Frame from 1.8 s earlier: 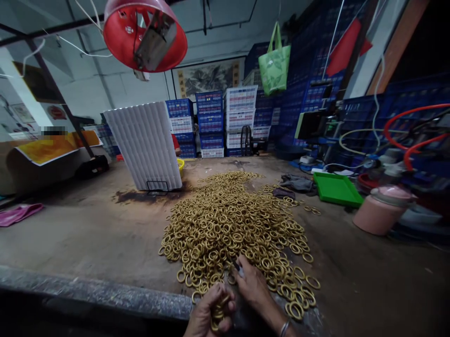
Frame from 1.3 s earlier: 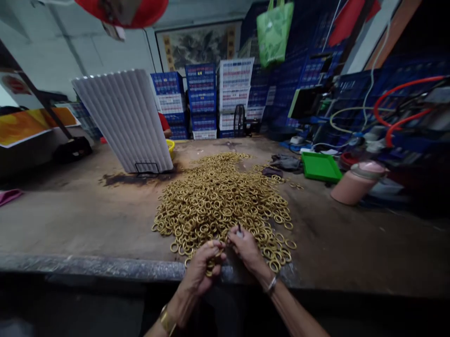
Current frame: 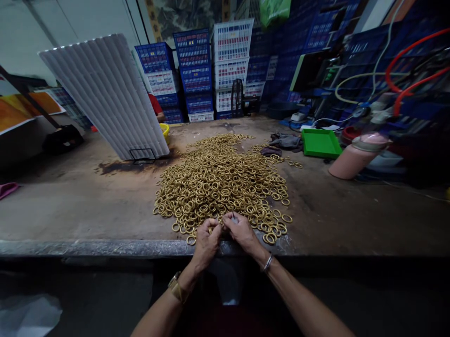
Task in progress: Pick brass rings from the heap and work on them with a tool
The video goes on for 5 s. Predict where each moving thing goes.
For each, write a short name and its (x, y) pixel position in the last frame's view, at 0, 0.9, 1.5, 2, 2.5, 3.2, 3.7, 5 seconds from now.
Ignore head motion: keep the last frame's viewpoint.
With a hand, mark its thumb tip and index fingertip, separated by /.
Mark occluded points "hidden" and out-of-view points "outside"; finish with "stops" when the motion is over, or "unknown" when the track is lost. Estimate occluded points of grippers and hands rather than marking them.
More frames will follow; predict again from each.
small dark hand tool: (234, 219) (235, 220) (222, 229) (230, 219) (231, 219) (234, 217) (234, 218) (233, 223)
handful of brass rings: (214, 231) (217, 235) (215, 237) (213, 238) (213, 239) (219, 234) (220, 235) (215, 244)
left hand: (223, 224)/(223, 227) (222, 225)/(221, 228) (220, 225)/(219, 226) (219, 224)/(217, 226) (215, 219)/(217, 227) (220, 222)/(220, 228) (220, 221)/(221, 228) (222, 224)/(222, 230)
right hand: (223, 219)/(223, 222) (226, 219)/(225, 224) (228, 233)/(223, 231) (228, 221)/(226, 223) (221, 221)/(222, 226) (222, 216)/(226, 222) (222, 218)/(226, 223) (223, 222)/(225, 227)

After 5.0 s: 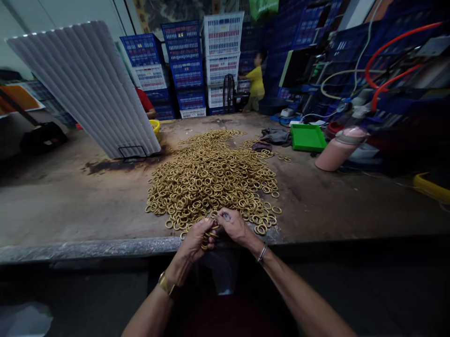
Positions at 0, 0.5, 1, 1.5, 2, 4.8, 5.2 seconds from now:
small dark hand tool: (226, 216) (227, 214) (227, 215) (226, 214) (230, 213) (228, 187) (226, 197)
handful of brass rings: (208, 238) (216, 230) (215, 228) (217, 226) (215, 232) hidden hidden
right hand: (216, 216)/(218, 221) (218, 216)/(217, 221) (217, 215)/(217, 219) (217, 214)/(217, 219) (219, 215)/(219, 220) (222, 185)/(222, 188) (216, 194)/(215, 197)

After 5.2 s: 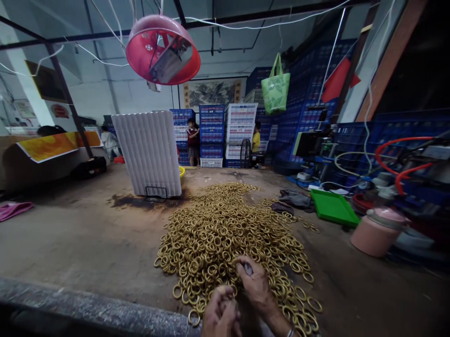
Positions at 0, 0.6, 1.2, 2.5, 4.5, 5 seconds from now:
small dark hand tool: (247, 269) (245, 296) (248, 297) (237, 313) hidden hidden
handful of brass rings: hidden (229, 297) (233, 312) (228, 316) hidden (232, 305)
right hand: (237, 262)/(234, 265) (231, 289)/(227, 290) (234, 288)/(234, 303) (238, 319)/(233, 325) unknown

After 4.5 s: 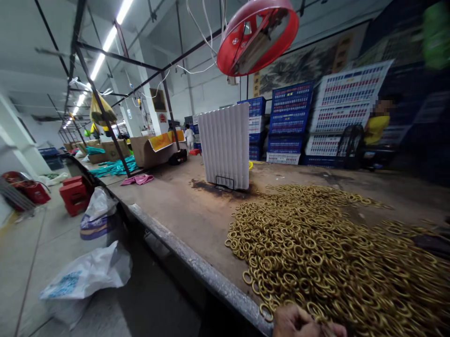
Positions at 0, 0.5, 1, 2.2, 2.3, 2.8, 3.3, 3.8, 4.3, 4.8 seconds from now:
small dark hand tool: hidden hidden outside outside outside (320, 314) (319, 310) outside outside outside
handful of brass rings: hidden (324, 333) outside outside outside outside outside outside (315, 328) (316, 324)

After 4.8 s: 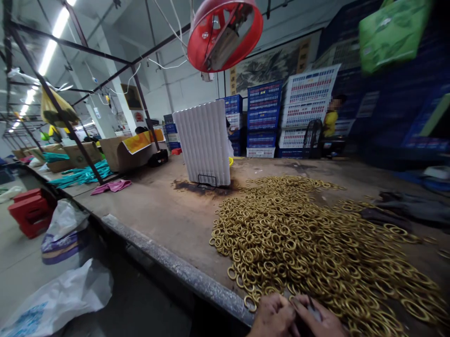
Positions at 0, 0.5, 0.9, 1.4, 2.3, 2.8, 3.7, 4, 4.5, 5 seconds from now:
small dark hand tool: (315, 312) (316, 310) (316, 307) (295, 307) (309, 303) (296, 296) (313, 314) (311, 311) (314, 311) (317, 314)
handful of brass rings: (292, 305) (294, 315) (294, 316) (285, 314) (272, 322) (273, 326) (290, 312) (292, 318) (296, 322) (295, 325)
left hand: (296, 300)/(292, 314) (298, 302)/(294, 318) (297, 301)/(294, 318) (288, 295)/(285, 308) (277, 298)/(277, 307) (281, 301)/(279, 308) (297, 310)/(296, 323) stops

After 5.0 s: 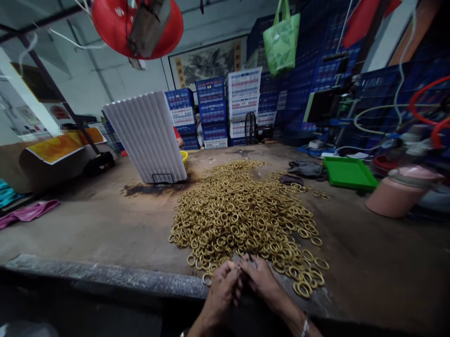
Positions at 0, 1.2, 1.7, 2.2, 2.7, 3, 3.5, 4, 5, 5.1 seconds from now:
small dark hand tool: (252, 262) (246, 260) (232, 259) (231, 260) (240, 251) (250, 248) (250, 256) (252, 260) (247, 263) (252, 261)
handful of brass rings: (238, 278) (224, 280) (197, 281) (204, 289) (219, 267) (223, 271) (235, 267) (234, 273) (232, 285) (232, 291)
left hand: (238, 263)/(238, 276) (223, 263)/(224, 272) (200, 261)/(200, 265) (208, 268)/(210, 274) (222, 250)/(222, 255) (226, 252)/(227, 257) (237, 255)/(236, 265) (236, 263)/(238, 270) (236, 275)/(235, 285) (232, 278)/(233, 289)
right hand: (239, 257)/(241, 266) (247, 265)/(242, 265) (231, 262)/(232, 259) (230, 262)/(231, 261) (244, 255)/(241, 252) (250, 251)/(248, 248) (243, 256)/(241, 256) (239, 256)/(241, 263) (248, 271)/(244, 272) (250, 264)/(248, 264)

